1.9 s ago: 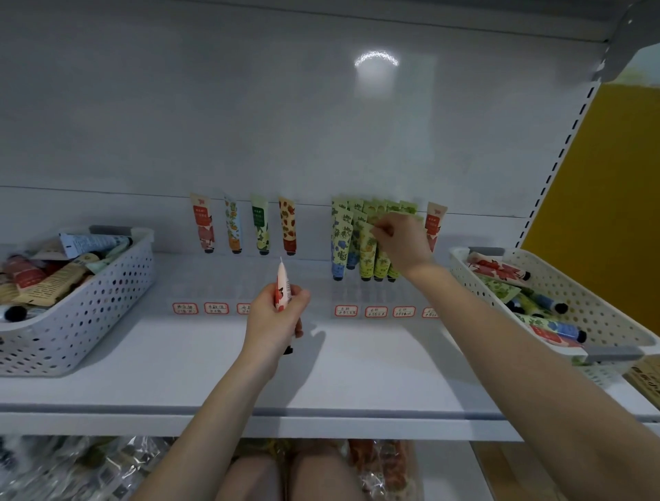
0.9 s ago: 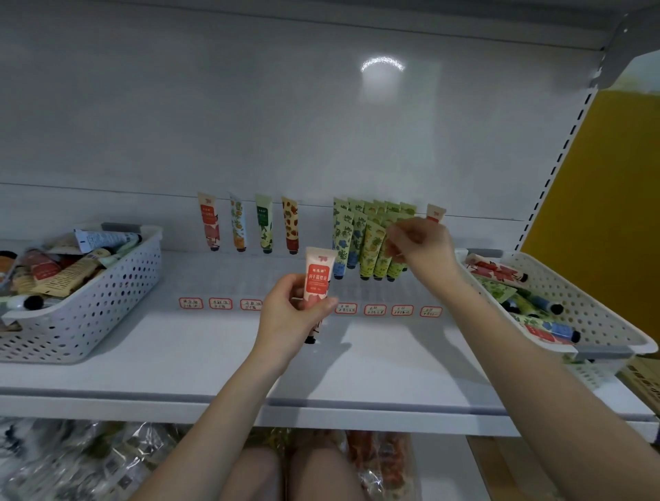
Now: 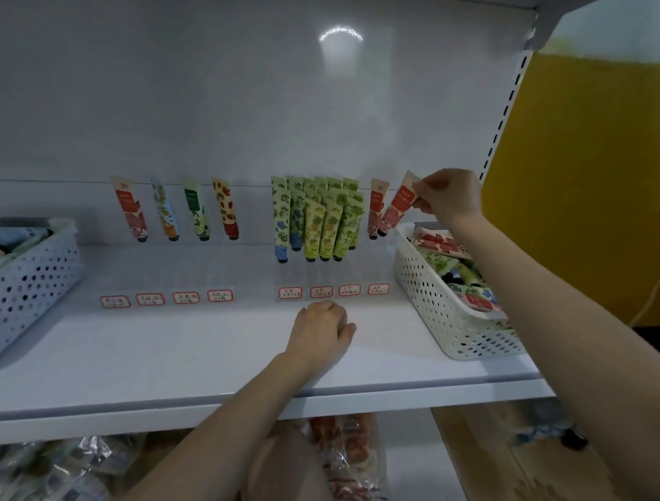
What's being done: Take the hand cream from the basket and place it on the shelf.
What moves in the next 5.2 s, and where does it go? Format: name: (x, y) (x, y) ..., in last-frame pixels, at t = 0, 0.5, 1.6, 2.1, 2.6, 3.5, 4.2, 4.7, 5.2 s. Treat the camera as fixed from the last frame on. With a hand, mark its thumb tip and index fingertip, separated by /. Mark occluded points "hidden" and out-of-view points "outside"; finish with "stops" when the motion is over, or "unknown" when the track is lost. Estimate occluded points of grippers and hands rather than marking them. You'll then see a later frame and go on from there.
red and pink hand cream tube: (398, 205) (369, 198) (365, 208) (366, 208) (367, 201) stops
green and blue hand cream tube: (478, 292) (478, 292) (478, 292) (478, 292) (478, 292) (477, 289) (481, 289) (501, 224) (361, 236)
lime green hand cream tube: hidden hidden hidden hidden hidden hidden hidden (436, 178) (296, 254)
lime green hand cream tube: hidden hidden hidden hidden hidden hidden hidden (429, 203) (287, 285)
left hand: (352, 321)/(339, 333) (349, 321)/(340, 328) (352, 318)/(342, 323) (351, 318)/(343, 323) (363, 313)/(351, 331) (431, 279)/(447, 258) (443, 272)/(448, 267) (417, 149)/(422, 161) (274, 202)/(270, 222)
right hand: (418, 180)/(414, 188) (386, 178)/(380, 189) (378, 186)/(374, 194) (373, 184)/(375, 194) (446, 150)/(439, 159) (483, 303)/(476, 283) (485, 302)/(481, 288) (488, 236)/(487, 225) (356, 247)/(355, 229)

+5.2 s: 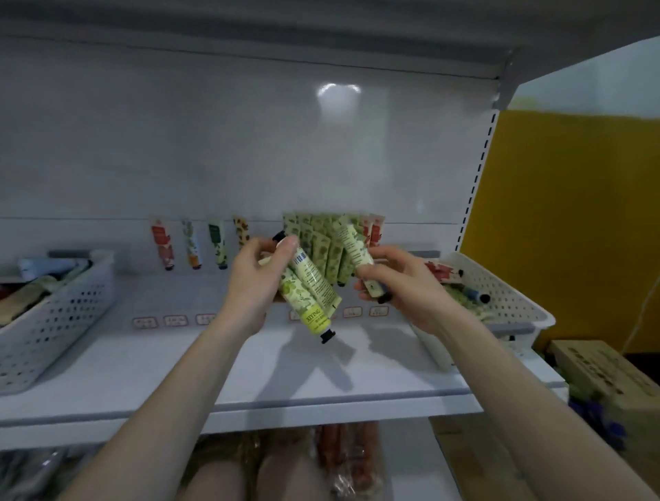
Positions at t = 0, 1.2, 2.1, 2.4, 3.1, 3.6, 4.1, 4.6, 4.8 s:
green and blue hand cream tube: (362, 260) (301, 254) stops
lime green hand cream tube: (309, 276) (237, 324) (247, 318) (252, 313) (266, 292) (292, 284) (302, 279) (354, 274) (382, 247)
lime green hand cream tube: (302, 302) (222, 344) (236, 336) (238, 332) (249, 319) (258, 342) (277, 348) (260, 351) (265, 342)
left hand: (293, 234)/(288, 250) (222, 293)/(219, 298) (234, 289)/(233, 289) (238, 285)/(235, 285) (240, 274)/(237, 260) (261, 296)/(258, 281) (282, 300)/(275, 278) (258, 298)/(256, 306) (253, 295)/(253, 299)
right hand: (358, 270)/(357, 256) (314, 249)/(320, 259) (310, 240)/(313, 253) (309, 239)/(312, 252) (290, 302)/(289, 293) (324, 275)/(320, 275) (333, 269)/(324, 277) (359, 266)/(361, 270) (387, 238)/(393, 250)

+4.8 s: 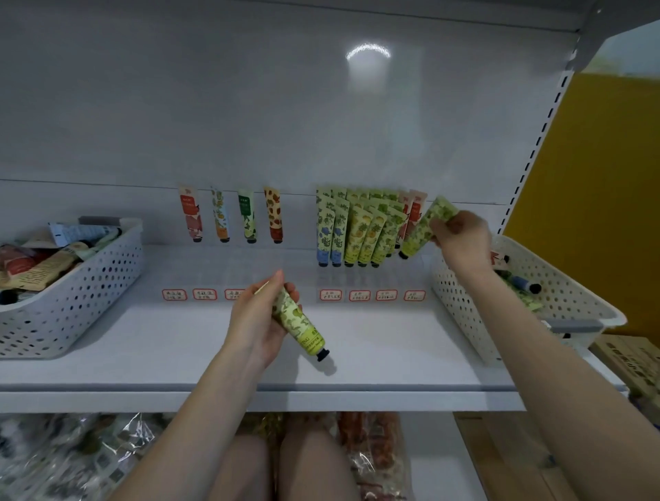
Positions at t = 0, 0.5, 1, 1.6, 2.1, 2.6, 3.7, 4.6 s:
lime green hand cream tube: (426, 227) (403, 228) (397, 238) stops
lime green hand cream tube: (298, 323) (303, 309) (303, 312) (308, 312) (305, 298) (333, 296) (410, 236) (383, 247)
left hand: (287, 273)/(286, 278) (301, 282)/(298, 270) (302, 285)/(298, 273) (306, 284)/(303, 272) (304, 266)/(303, 261) (326, 260)/(332, 255) (336, 333)/(318, 345) (335, 331)/(321, 337)
right hand: (432, 217)/(437, 231) (414, 215)/(419, 229) (403, 226)/(403, 231) (402, 225)/(401, 233) (420, 216)/(415, 216) (340, 316)/(341, 300) (406, 241)/(411, 252) (382, 252)/(387, 257)

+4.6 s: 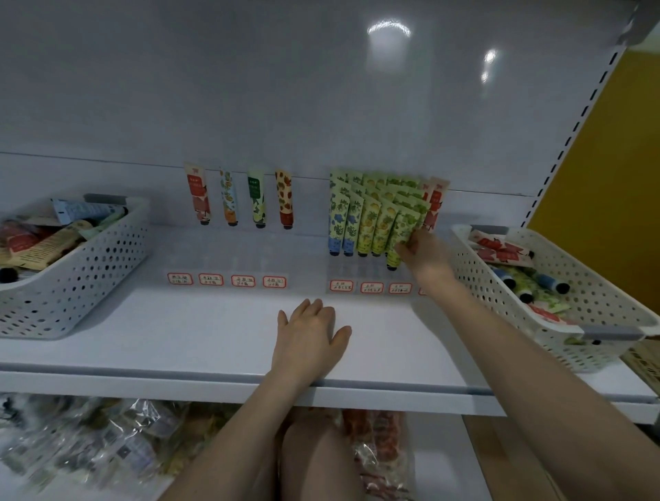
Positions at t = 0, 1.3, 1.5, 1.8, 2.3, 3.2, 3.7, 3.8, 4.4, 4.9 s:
red and pink hand cream tube: (547, 315) (547, 315) (547, 315) (540, 311) (543, 309) (505, 232) (436, 242) (437, 241) (493, 194) (434, 205)
red and pink hand cream tube: hidden hidden hidden hidden (492, 284) (433, 235) (379, 240) (374, 241) (360, 244) (359, 236)
green and blue hand cream tube: hidden hidden hidden hidden hidden (409, 226) (360, 237) (354, 235) (334, 235) (338, 227)
left hand: (345, 324)/(330, 328) (509, 274)/(484, 275) (529, 267)/(514, 270) (514, 268)/(493, 270) (516, 271)/(513, 269) (438, 248)/(435, 236) (392, 266)/(368, 232) (384, 264)/(368, 234) (368, 256)/(361, 242) (364, 250)/(356, 226)
right hand: (398, 242)/(403, 248) (582, 256)/(584, 260) (566, 295)/(571, 300) (546, 319)/(537, 313) (545, 322)/(541, 310) (488, 236)/(483, 215) (414, 225)/(417, 242) (420, 223)/(415, 241) (482, 200)/(484, 200) (430, 213)/(430, 221)

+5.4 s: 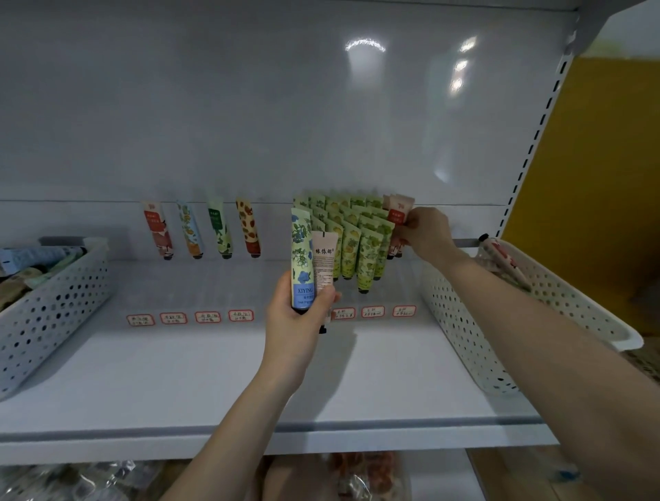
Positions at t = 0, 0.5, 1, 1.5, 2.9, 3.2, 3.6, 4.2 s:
red and pink hand cream tube: (324, 269) (323, 269) (317, 270) (312, 268) (370, 280) (428, 223) (415, 222) (408, 237)
green and blue hand cream tube: (301, 260) (300, 260) (295, 263) (289, 260) (329, 277) (319, 270) (326, 263) (330, 262)
left hand: (331, 283)/(322, 263) (330, 282)/(319, 260) (326, 285)/(316, 266) (321, 282)/(309, 262) (372, 298)/(356, 279) (322, 276)/(343, 285) (341, 282)/(330, 272) (344, 283)/(330, 270)
right hand: (397, 228)/(399, 238) (398, 235)/(400, 247) (399, 231)/(399, 241) (398, 235)/(398, 241) (374, 257)/(375, 261) (438, 210)/(439, 212) (421, 211)/(424, 218) (421, 228)/(425, 237)

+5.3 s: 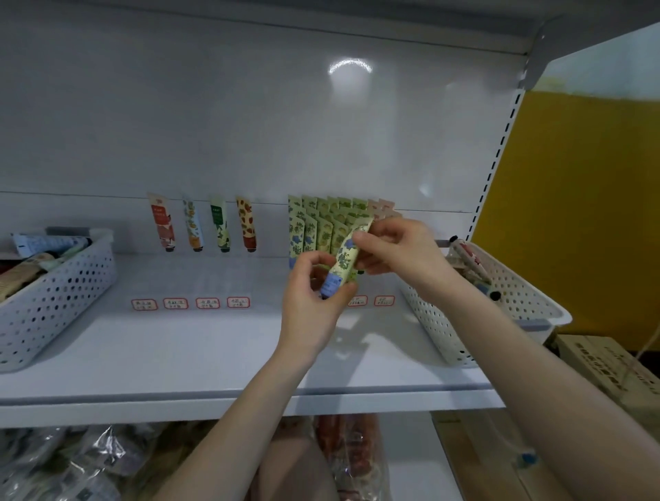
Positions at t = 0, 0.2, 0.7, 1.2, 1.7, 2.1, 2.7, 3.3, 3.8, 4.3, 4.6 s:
green and blue hand cream tube: (345, 259) (356, 252) (351, 246) (297, 249) stops
red and pink hand cream tube: hidden hidden (470, 258) (470, 258) (470, 258) (470, 258) (470, 258) (470, 258) (471, 258) (474, 245) (502, 201)
red and pink hand cream tube: hidden hidden hidden hidden hidden hidden hidden hidden (457, 262) (462, 255) (456, 220)
green hand cream tube: hidden hidden hidden hidden hidden hidden hidden (468, 291) (453, 296) (441, 277) (450, 254)
left hand: (357, 279)/(339, 259) (355, 278)/(341, 260) (299, 323)/(290, 303) (283, 338)/(270, 345) (283, 337)/(272, 339) (283, 337)/(271, 340) (329, 315)/(321, 301) (464, 268)/(456, 273) (463, 285)/(455, 284) (464, 260)/(459, 262) (476, 230)/(462, 244)
right hand: (352, 236)/(356, 245) (363, 238)/(362, 247) (355, 236)/(362, 251) (301, 239)/(311, 255) (300, 243)/(309, 255) (299, 242)/(309, 253) (382, 211)/(383, 214) (499, 276)/(502, 282) (480, 270)/(491, 269) (506, 236)/(502, 248) (540, 204)/(526, 203)

